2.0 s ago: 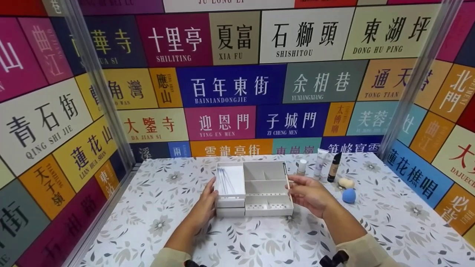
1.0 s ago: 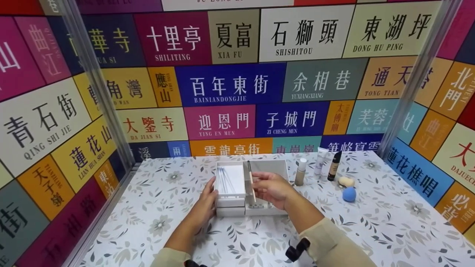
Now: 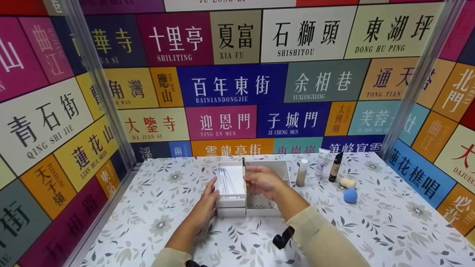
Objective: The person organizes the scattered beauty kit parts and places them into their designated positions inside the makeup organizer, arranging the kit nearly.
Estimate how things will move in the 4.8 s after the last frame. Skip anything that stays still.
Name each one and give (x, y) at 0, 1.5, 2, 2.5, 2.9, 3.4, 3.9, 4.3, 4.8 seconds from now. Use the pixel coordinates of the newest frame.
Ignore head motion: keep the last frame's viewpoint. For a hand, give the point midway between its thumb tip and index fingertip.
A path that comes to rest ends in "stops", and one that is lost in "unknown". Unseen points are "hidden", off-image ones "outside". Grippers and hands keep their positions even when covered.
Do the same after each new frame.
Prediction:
thin makeup brush with dark tip: (244, 177) (230, 180) stops
right hand: (248, 170) (277, 172) (293, 175) (314, 176) (331, 175) (344, 175) (358, 179) (359, 182) (354, 187)

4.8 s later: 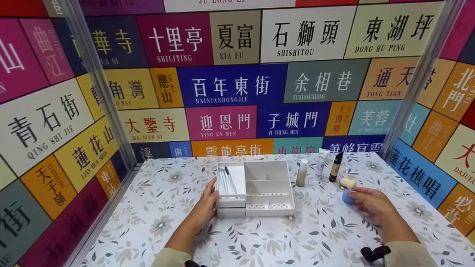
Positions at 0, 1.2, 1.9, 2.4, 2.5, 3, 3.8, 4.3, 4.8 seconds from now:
blue makeup sponge: (348, 197) (330, 190) (309, 187) (282, 186) (278, 185) (266, 189) (265, 199) (258, 205) (258, 205)
right hand: (354, 187) (334, 181) (313, 176) (286, 176) (282, 175) (270, 180) (267, 191) stops

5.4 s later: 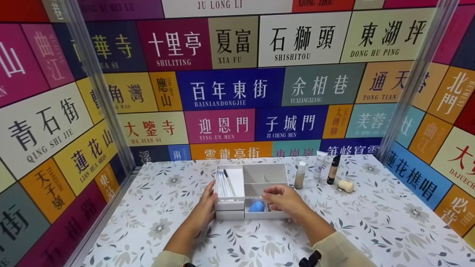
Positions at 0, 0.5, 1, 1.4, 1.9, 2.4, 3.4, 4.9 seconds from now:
beige makeup sponge: (346, 185) (346, 185) (346, 185) (346, 185) (346, 185) (345, 186) (336, 187) (285, 192)
right hand: (268, 189) (281, 178) (312, 175) (334, 173) (350, 176) (355, 179) (344, 181) (294, 187)

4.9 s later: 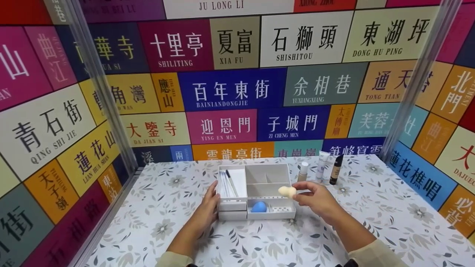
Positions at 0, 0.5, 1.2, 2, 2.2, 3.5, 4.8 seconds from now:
beige makeup sponge: (287, 192) (282, 197) (279, 208) stops
right hand: (296, 187) (291, 193) (293, 197) (306, 185) (312, 183) (345, 161) (345, 152)

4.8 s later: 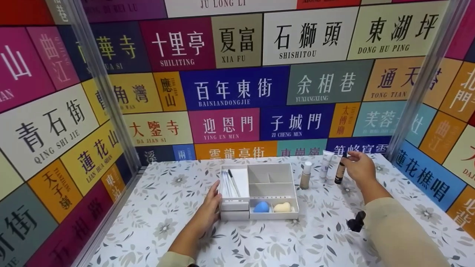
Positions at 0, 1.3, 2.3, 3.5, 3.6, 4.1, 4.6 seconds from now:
black and tan foundation tube: (341, 168) (341, 170) (315, 168) (263, 168) (262, 169) (253, 172) (252, 173)
right hand: (349, 151) (352, 151) (326, 147) (272, 151) (270, 154) (260, 160) (260, 160)

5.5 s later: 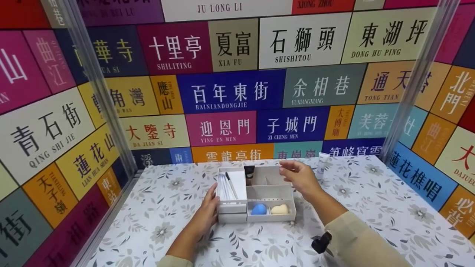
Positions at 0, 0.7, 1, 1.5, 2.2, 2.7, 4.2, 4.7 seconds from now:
white cosmetic tube: (322, 168) (322, 168) (322, 168) (322, 168) (321, 166) (322, 166) (312, 170) (291, 169)
right hand: (285, 163) (313, 165) (322, 164) (327, 160) (332, 153) (330, 153) (321, 154) (300, 149)

